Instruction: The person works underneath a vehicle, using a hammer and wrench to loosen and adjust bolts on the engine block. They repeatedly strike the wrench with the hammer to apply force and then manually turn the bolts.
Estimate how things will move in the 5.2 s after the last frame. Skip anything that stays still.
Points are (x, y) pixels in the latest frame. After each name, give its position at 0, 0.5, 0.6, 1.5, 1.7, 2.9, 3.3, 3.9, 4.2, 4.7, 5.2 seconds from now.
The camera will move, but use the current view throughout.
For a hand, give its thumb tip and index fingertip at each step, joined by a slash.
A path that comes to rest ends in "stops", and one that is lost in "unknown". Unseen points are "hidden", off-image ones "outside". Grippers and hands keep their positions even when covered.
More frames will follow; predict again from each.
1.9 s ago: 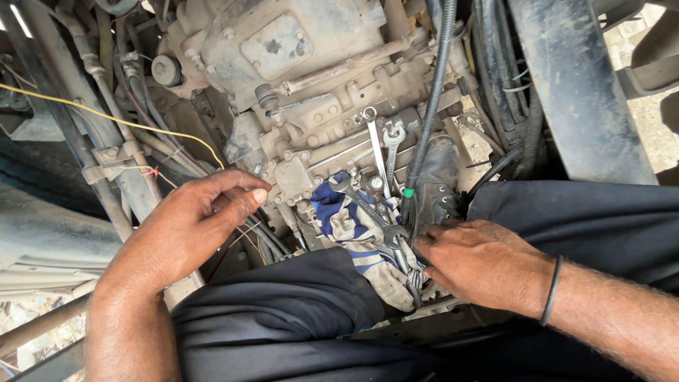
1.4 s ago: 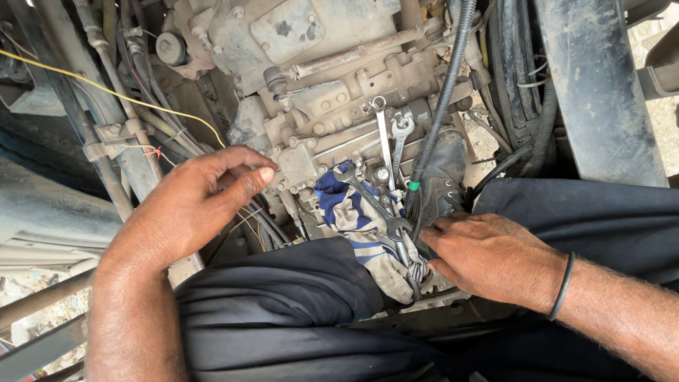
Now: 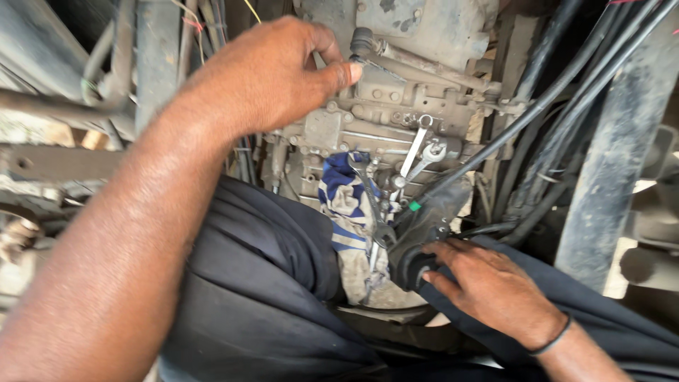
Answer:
left hand: (354, 75)/(332, 68) (354, 75)/(331, 72) (350, 75)/(328, 72) (350, 78)/(326, 76) (350, 77)/(322, 77) (360, 25)/(357, 34) (350, 29)/(347, 28) (347, 32)/(347, 40) (346, 34)/(340, 48) (341, 30)/(339, 43) (357, 38)/(351, 43)
right hand: (426, 279)/(425, 247) (428, 284)/(425, 247) (426, 282)/(424, 248) (423, 279)/(424, 249) (423, 279)/(424, 248) (408, 281)/(408, 249) (404, 279)/(406, 249) (400, 278)/(405, 247) (402, 280)/(405, 251) (402, 279)/(406, 250) (410, 280)/(413, 249)

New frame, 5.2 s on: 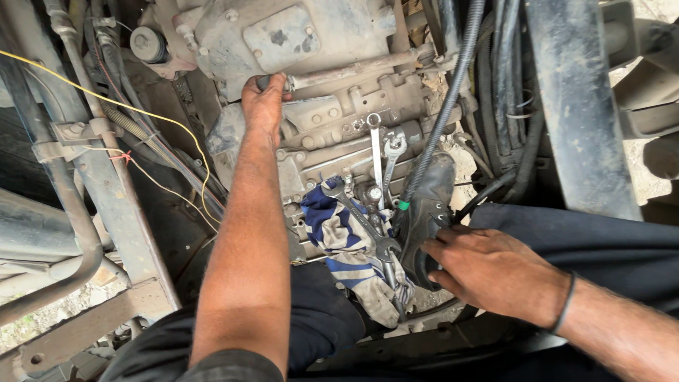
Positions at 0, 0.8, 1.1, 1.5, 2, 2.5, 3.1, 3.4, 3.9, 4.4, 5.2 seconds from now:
ball-peen hammer with metal handle: (382, 238) (382, 238) (382, 238) hidden hidden hidden hidden hidden hidden (420, 194) (409, 168)
left hand: (281, 73)/(280, 79) (299, 58)/(296, 65) (312, 53)/(304, 57) (319, 34)/(304, 43) (326, 13)/(318, 25) (334, 16)/(318, 20) (335, 16)/(312, 17) (333, 16)/(312, 16) (332, 21)/(325, 28) (284, 41)/(293, 54) (288, 123)/(283, 131)
right hand: (436, 280)/(426, 245) (456, 263)/(447, 228) (464, 257)/(454, 227) (461, 236)/(456, 217) (356, 109)/(359, 102) (361, 88)/(377, 85) (369, 86)/(377, 78) (373, 85)/(375, 80) (398, 148)/(421, 142) (409, 189)/(424, 187) (425, 112)/(416, 131)

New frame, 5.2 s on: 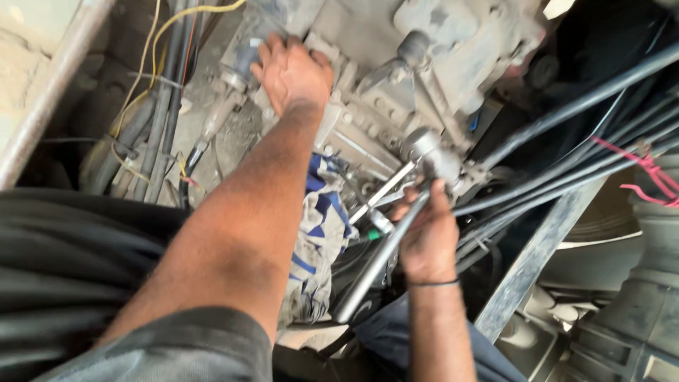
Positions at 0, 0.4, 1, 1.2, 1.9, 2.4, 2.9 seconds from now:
ball-peen hammer with metal handle: (408, 215) (387, 236) (393, 238) (395, 224) (416, 194) (425, 184) (490, 136)
right hand: (437, 184)/(418, 188) (409, 201)/(391, 207) (424, 195)/(402, 199) (428, 191)/(399, 199) (440, 158)/(427, 168) (444, 153)/(434, 160) (496, 100)/(486, 115)

